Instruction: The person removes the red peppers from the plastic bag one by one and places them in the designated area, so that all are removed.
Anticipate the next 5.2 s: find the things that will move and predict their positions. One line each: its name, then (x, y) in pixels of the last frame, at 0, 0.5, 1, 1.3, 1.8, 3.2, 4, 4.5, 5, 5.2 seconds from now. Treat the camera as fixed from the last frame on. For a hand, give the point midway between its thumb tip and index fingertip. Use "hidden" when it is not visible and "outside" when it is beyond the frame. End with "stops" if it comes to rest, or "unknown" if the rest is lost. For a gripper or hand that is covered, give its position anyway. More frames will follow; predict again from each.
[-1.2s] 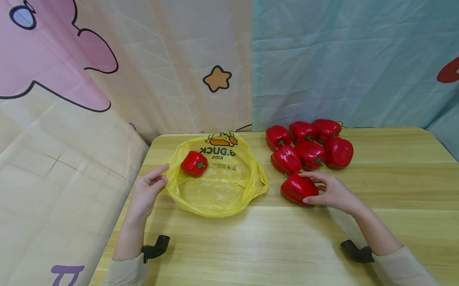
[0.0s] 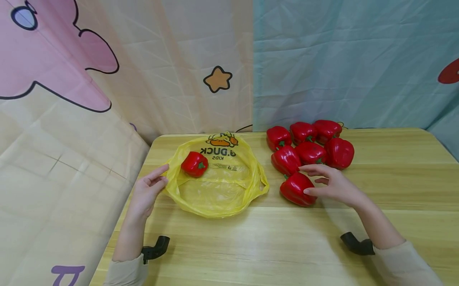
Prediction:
right hand: (301, 180) (292, 168) (273, 157) (262, 154) (247, 150) (213, 154) (200, 155) (196, 157) (193, 158) (191, 159)

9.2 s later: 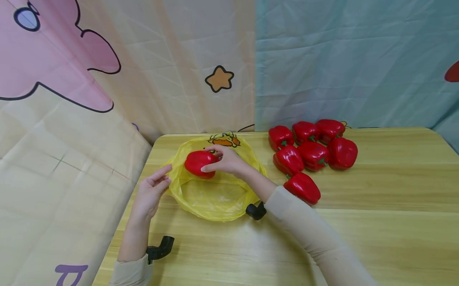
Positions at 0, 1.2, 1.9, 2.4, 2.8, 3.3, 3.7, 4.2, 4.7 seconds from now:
red bell pepper: (202, 164) (210, 165) (223, 168) (235, 169) (248, 167) (264, 165) (277, 164) (292, 164) (303, 167)
right hand: (201, 160) (212, 161) (226, 164) (239, 165) (253, 163) (271, 163) (284, 162) (300, 162) (311, 165)

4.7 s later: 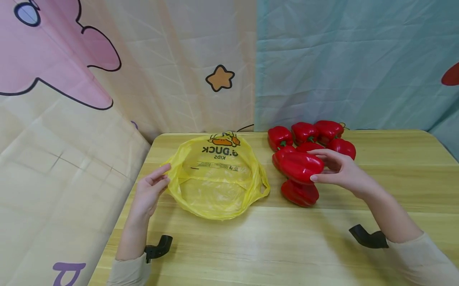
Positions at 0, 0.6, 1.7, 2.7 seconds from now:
red bell pepper: (302, 167) (314, 170) (328, 175) hidden
right hand: (311, 165) (322, 168) (336, 172) unknown

